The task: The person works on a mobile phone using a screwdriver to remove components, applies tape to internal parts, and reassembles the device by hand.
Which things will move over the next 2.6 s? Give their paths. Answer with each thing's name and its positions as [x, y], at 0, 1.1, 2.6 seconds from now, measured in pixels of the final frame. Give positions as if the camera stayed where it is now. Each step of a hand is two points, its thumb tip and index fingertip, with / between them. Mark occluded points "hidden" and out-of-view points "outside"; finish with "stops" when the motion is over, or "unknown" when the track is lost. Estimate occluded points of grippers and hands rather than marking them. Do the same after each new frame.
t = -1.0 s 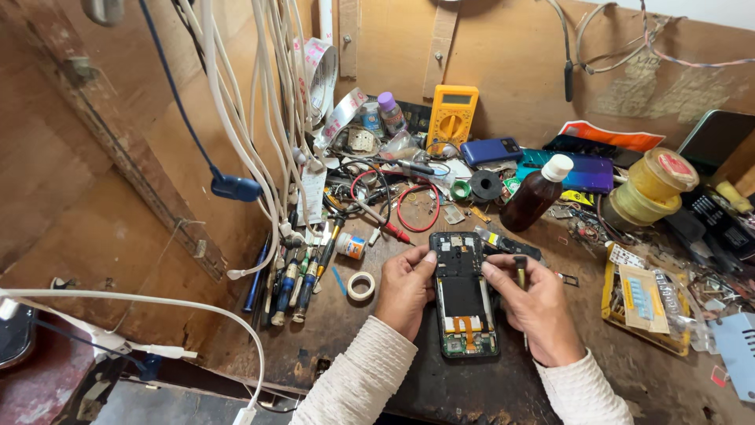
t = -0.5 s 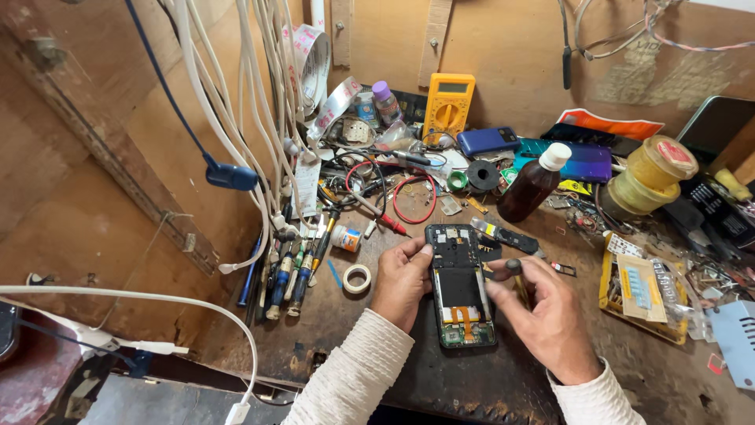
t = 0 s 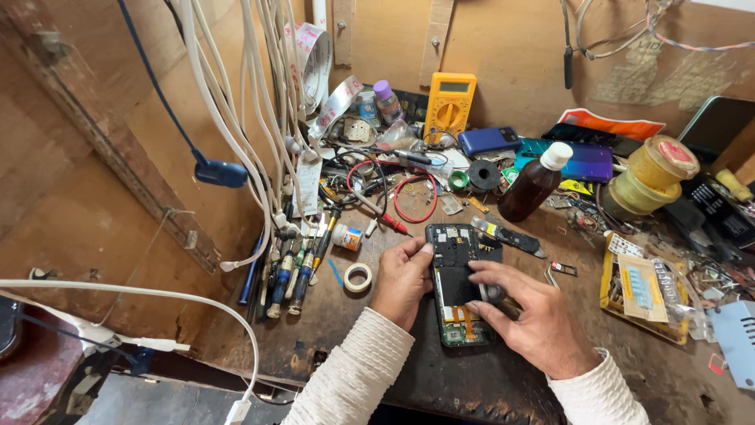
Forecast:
small screwdriver: [499, 299] [499, 237] [486, 302]
black inner phone cover with flap: [454, 259] [457, 240] [454, 255]
right hand: [474, 307]/[477, 279] [469, 238]/[477, 224] [475, 301]/[461, 262]

